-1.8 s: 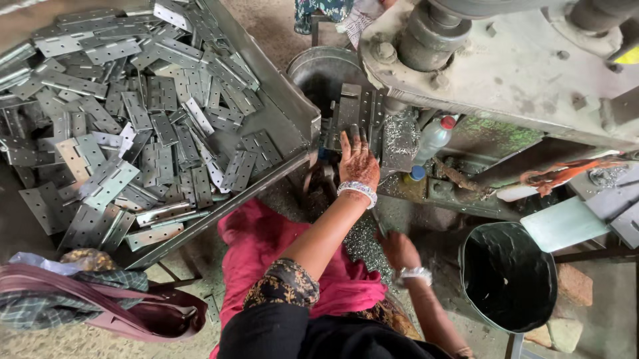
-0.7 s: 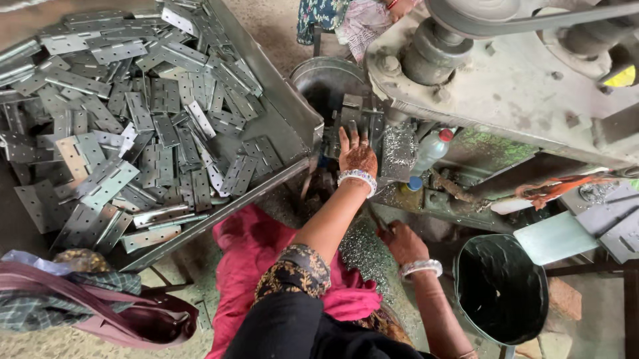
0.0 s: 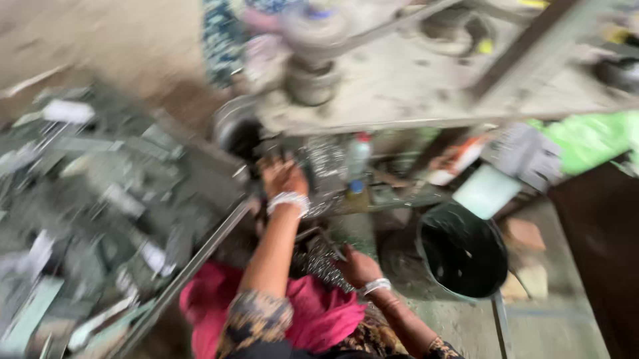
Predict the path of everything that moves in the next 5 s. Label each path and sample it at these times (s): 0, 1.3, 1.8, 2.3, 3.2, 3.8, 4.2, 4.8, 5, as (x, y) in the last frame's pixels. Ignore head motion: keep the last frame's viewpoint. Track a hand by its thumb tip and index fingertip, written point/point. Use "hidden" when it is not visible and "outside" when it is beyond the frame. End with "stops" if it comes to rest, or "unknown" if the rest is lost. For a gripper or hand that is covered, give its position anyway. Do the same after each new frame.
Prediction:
metal pipe lever handle: (332, 246) (330, 235) (331, 241) (334, 238) (324, 241) (324, 241) (334, 226) (332, 235) (332, 249)
steel hinge: (180, 247) (180, 247) (180, 247) (180, 247) (180, 247) (221, 195) (299, 190) (288, 157) (291, 155)
left hand: (296, 169)/(290, 153) (313, 185)/(296, 171) (311, 188)/(298, 173) (297, 178)/(290, 162) (219, 231)/(214, 225) (213, 205)/(211, 202) (318, 202)/(298, 183) (308, 188)/(298, 178) (305, 182)/(296, 169)
right hand: (332, 262)/(343, 247) (330, 249)/(345, 231) (337, 253)/(351, 251) (339, 252)/(350, 251) (345, 227)/(349, 214) (339, 220)/(346, 208) (338, 226)/(343, 217) (339, 248)/(349, 242) (337, 256)/(348, 250)

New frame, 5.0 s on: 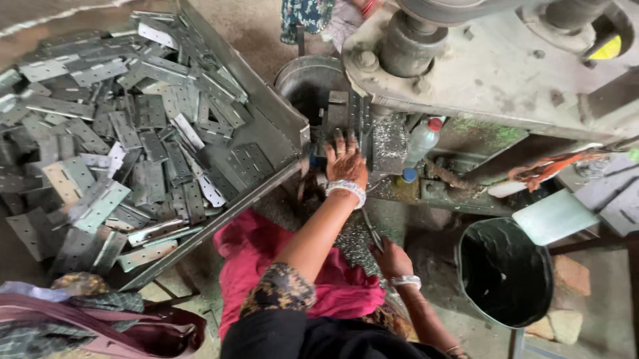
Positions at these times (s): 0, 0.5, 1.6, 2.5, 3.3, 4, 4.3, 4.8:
metal pipe lever handle: (371, 231) (373, 230) (380, 212) (372, 229) (372, 229) (374, 222) (371, 205) (375, 215)
steel hinge: (251, 164) (251, 164) (251, 164) (251, 164) (251, 164) (251, 164) (235, 140) (308, 159)
left hand: (362, 158)/(355, 143) (358, 152)/(357, 136) (367, 160)/(362, 158) (362, 166)/(352, 150) (356, 149)/(352, 134) (305, 172)/(303, 161) (262, 153)/(244, 139) (306, 172)/(310, 167)
right hand: (371, 240)/(383, 237) (370, 241)/(383, 236) (377, 219)/(391, 202) (370, 236)/(383, 238) (370, 239)/(382, 238) (384, 224)/(395, 212) (386, 199)/(397, 192) (385, 208)/(394, 204)

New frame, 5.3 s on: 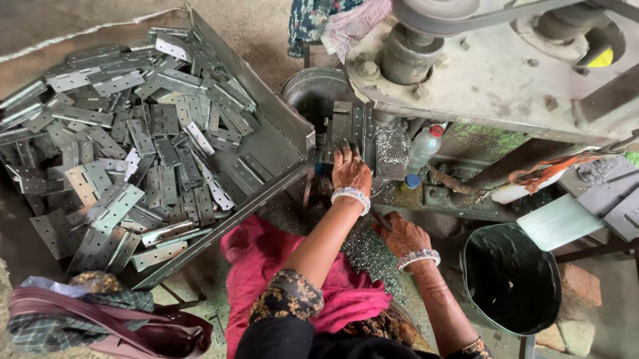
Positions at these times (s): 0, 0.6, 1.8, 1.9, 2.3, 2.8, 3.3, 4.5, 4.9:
metal pipe lever handle: (379, 218) (377, 231) (376, 234) (378, 231) (382, 216) (377, 210) (380, 219) (378, 217) (374, 218)
steel hinge: (354, 152) (359, 134) (359, 126) (359, 127) hidden hidden hidden hidden hidden
left hand: (366, 172)/(358, 164) (363, 162)/(359, 148) (363, 148)/(358, 143) (362, 156)/(359, 145) (382, 172)/(381, 151) (367, 175)/(357, 166) (365, 174)/(359, 165) (358, 151)/(353, 137) (323, 173)/(319, 165)
right hand: (378, 230)/(392, 224) (376, 240)/(391, 242) (368, 247)/(382, 245) (374, 244)/(387, 235) (389, 210)/(406, 198) (381, 212)/(398, 198) (382, 232)/(393, 236) (377, 234)/(393, 238) (386, 227)/(395, 215)

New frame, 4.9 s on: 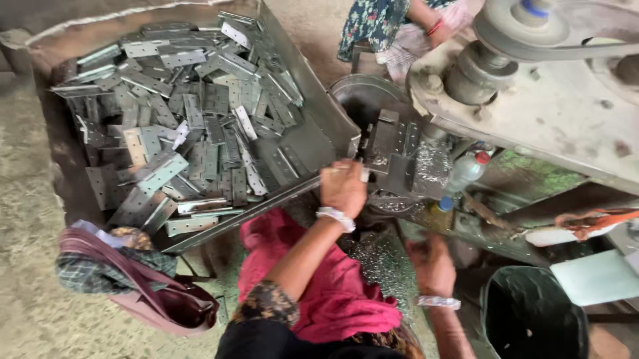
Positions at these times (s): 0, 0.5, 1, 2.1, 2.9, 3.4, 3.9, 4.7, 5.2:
metal pipe lever handle: (401, 234) (408, 231) (402, 224) (399, 252) (400, 250) (402, 236) (413, 232) (405, 242) (407, 236)
steel hinge: (286, 164) (309, 151) (378, 169) (398, 157) (398, 148) (399, 143) hidden hidden hidden
left hand: (358, 180)/(355, 172) (304, 159)/(296, 149) (364, 177)/(366, 172) (400, 182)/(396, 172) (398, 169)/(395, 160) (398, 169)/(396, 152) (413, 177)/(410, 176) (403, 185)/(395, 171) (397, 167)/(394, 161)
right hand: (413, 247)/(423, 236) (423, 224)/(431, 222) (410, 231)/(423, 228) (401, 258)/(412, 262) (395, 258)/(409, 262) (404, 249)/(418, 241) (419, 223)/(431, 219) (403, 253)/(414, 259) (402, 254)/(417, 255)

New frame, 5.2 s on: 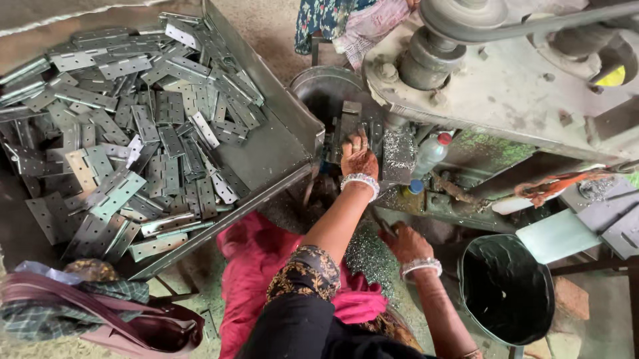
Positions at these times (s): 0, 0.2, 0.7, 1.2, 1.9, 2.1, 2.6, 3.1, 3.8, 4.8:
metal pipe lever handle: (383, 223) (378, 239) (379, 231) (381, 218) (382, 218) (387, 223) (379, 242) (378, 238) (377, 240) (383, 218)
steel hinge: hidden hidden hidden (260, 164) (309, 170) (368, 165) (367, 143) (366, 140) (370, 128) hidden
left hand: (366, 158)/(363, 152) (368, 162)/(365, 150) (363, 161)/(357, 153) (272, 168)/(264, 166) (298, 168)/(302, 157) (374, 183)/(377, 167) (369, 173)/(365, 156) (369, 164)/(369, 148) (369, 148)/(367, 134) (369, 183)/(362, 176)
right hand: (381, 241)/(395, 240) (370, 248)/(386, 251) (379, 250)/(392, 242) (399, 207)/(405, 201) (396, 214)/(403, 207) (395, 215)/(406, 209) (373, 248)/(388, 249) (373, 246)/(386, 246) (373, 250)/(385, 246) (377, 223)/(394, 211)

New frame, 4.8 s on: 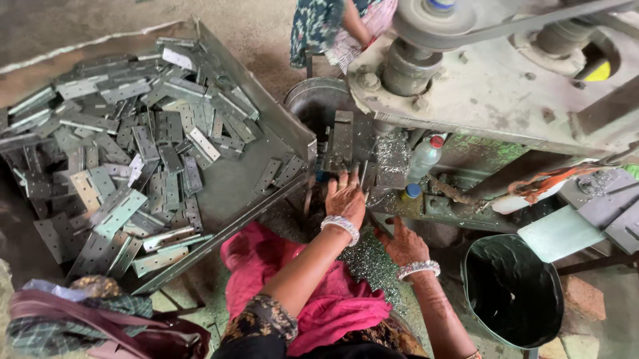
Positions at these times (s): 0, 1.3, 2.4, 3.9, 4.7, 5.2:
metal pipe lever handle: (379, 224) (379, 239) (380, 234) (397, 212) stops
steel hinge: (268, 176) (268, 176) (268, 176) (328, 187) (348, 194) (349, 202)
left hand: (364, 191)/(357, 184) (359, 176)/(356, 161) (359, 167)/(357, 161) (328, 194)/(320, 184) (350, 190)/(346, 185) (348, 211)/(346, 199)
right hand: (374, 229)/(391, 217) (374, 254)/(386, 251) (377, 251)/(381, 244) (331, 216)/(343, 191) (354, 208)/(361, 183) (343, 231)/(359, 209)

